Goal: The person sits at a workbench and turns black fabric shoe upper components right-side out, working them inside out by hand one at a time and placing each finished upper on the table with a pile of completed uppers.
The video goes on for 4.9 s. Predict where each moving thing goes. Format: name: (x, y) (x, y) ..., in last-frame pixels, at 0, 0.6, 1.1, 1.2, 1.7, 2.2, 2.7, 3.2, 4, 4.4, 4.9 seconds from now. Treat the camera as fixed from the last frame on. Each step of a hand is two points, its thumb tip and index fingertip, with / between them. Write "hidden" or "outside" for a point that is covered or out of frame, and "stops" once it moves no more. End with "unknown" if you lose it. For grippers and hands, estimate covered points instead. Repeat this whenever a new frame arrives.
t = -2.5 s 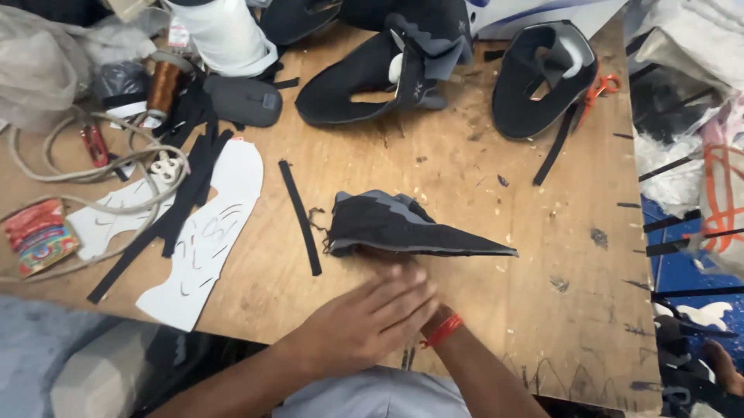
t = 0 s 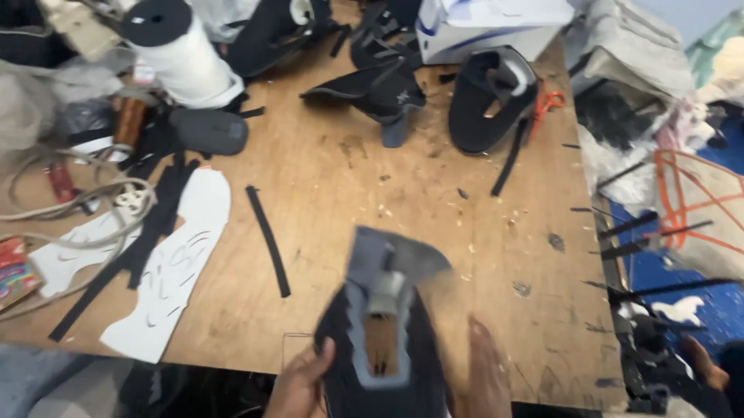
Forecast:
black shoe upper with grey trim: (381, 331) (325, 350) (250, 397) (218, 385) (326, 256) (278, 233) (363, 224) (364, 212) (366, 222) (373, 220) (350, 213)
left hand: (326, 339)/(345, 336) (309, 289)/(293, 245) (325, 290)/(351, 281) (316, 248)/(332, 244) (350, 316)/(353, 289) (339, 283)/(338, 256) (341, 283)/(341, 266) (362, 256)/(370, 239) (353, 274)/(357, 260) (358, 277)/(359, 268) (385, 268)/(374, 231)
right hand: (449, 389)/(433, 355) (417, 365)/(392, 329) (416, 387)/(376, 353) (409, 362)/(374, 325) (388, 272)/(403, 269) (325, 264)/(310, 254) (396, 247)/(392, 241) (407, 237)/(402, 230) (388, 250)/(392, 241) (394, 245)/(396, 242) (354, 250)/(364, 247)

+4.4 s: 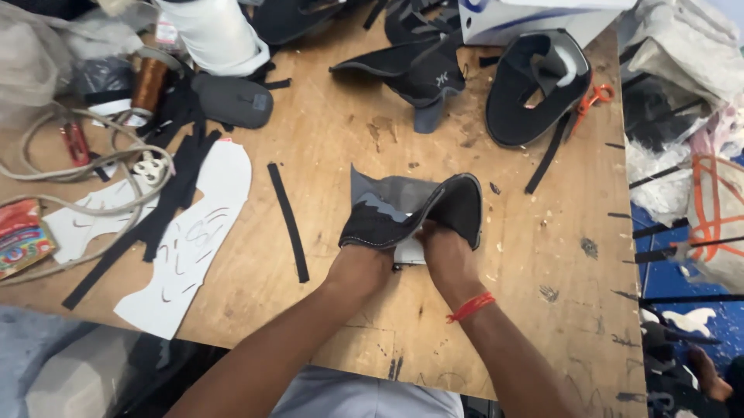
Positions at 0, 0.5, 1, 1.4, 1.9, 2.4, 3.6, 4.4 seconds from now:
black shoe upper with grey trim: (413, 211) (393, 211) (431, 182) (428, 211) (412, 227) (426, 214) (391, 206) (401, 229)
left hand: (381, 264)/(383, 255) (413, 260)/(405, 220) (411, 257)/(404, 218) (413, 262)/(409, 232) (413, 246)/(415, 221) (404, 261)/(406, 243) (382, 258)/(381, 219) (381, 256)/(392, 234)
right hand: (421, 235)/(422, 232) (379, 237)/(389, 234) (405, 209)/(417, 208) (417, 236)/(410, 236) (409, 233)/(396, 227) (409, 239)/(405, 234) (414, 262)/(401, 233) (410, 271)/(404, 235)

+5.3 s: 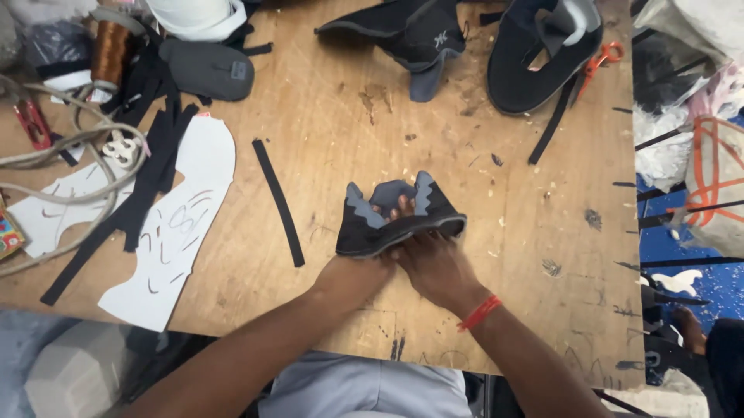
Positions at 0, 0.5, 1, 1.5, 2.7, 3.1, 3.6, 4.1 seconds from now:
black shoe upper with grey trim: (395, 223) (399, 212) (409, 214) (404, 205) (346, 209) (344, 202) (340, 205) (353, 228)
left hand: (377, 259)/(386, 225) (369, 273)/(379, 253) (373, 263)/(387, 242) (425, 245)/(427, 241) (360, 221)/(371, 202) (371, 204)/(373, 193) (365, 209)/(366, 204) (352, 249)/(355, 209)
right hand: (398, 250)/(396, 212) (415, 227)/(410, 225) (437, 246)/(427, 237) (368, 242)/(379, 198) (398, 233)/(394, 225) (387, 235)/(380, 216) (385, 234)/(378, 221) (358, 289)/(371, 242)

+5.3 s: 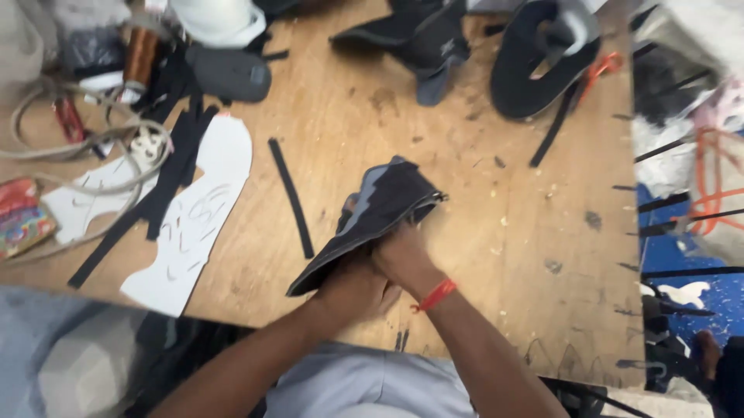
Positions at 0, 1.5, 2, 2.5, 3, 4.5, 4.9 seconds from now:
black shoe upper with grey trim: (372, 218) (406, 205) (412, 207) (409, 212) (405, 211) (410, 206) (400, 215)
left hand: (396, 289)/(385, 266) (375, 230)/(373, 208) (371, 227)/(375, 212) (368, 233)/(373, 206) (366, 234)/(368, 217) (381, 259)/(381, 221) (386, 265)/(387, 221)
right hand: (370, 237)/(361, 214) (402, 220)/(385, 207) (402, 235)/(403, 213) (392, 230)/(380, 200) (392, 219)/(389, 190) (414, 223)/(401, 200) (413, 272)/(384, 252)

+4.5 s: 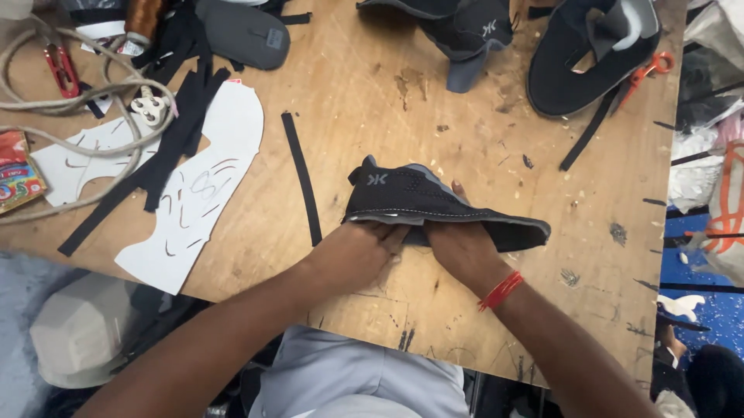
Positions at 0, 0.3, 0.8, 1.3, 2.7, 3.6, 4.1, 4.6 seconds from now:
black shoe upper with grey trim: (432, 207) (421, 216) (437, 210) (440, 211) (464, 172) (386, 218) (393, 217) (375, 205)
left hand: (396, 261)/(401, 221) (400, 267)/(407, 221) (400, 299)/(410, 245) (414, 297)/(417, 238) (374, 271)/(339, 210) (351, 244)/(338, 238) (351, 244)/(341, 225) (342, 239)/(343, 240)
right hand: (434, 225)/(423, 198) (428, 278)/(400, 253) (433, 220)/(426, 190) (440, 208)/(432, 185) (419, 261)/(418, 246) (361, 288)/(368, 231) (391, 238)/(380, 220) (372, 240)/(360, 212)

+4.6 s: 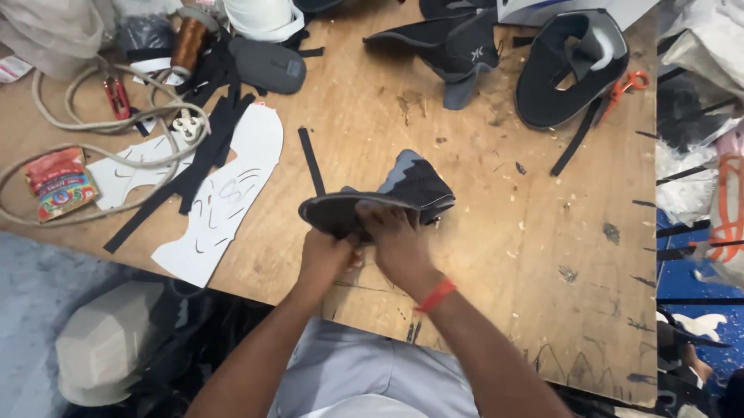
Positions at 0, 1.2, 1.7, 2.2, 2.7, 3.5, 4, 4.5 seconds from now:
black shoe upper with grey trim: (384, 202) (435, 239) (424, 254) (428, 279) hidden hidden hidden hidden
black shoe upper with grey trim: (442, 49) (442, 49) (442, 49) (442, 49) (442, 49) (471, 5) (421, 299) (401, 298)
left hand: (354, 234)/(355, 235) (409, 324)/(404, 267) (413, 325)/(409, 295) (399, 328)/(395, 314) (244, 321)/(252, 310) (422, 44)/(429, 38) (351, 321)/(384, 300) (376, 172)/(382, 150)
right hand: (381, 234)/(370, 209) (466, 230)/(437, 217) (474, 255)/(460, 222) (450, 250)/(439, 231) (455, 260)/(456, 271) (449, 282)/(460, 288) (475, 290)/(466, 253) (476, 291)/(452, 260)

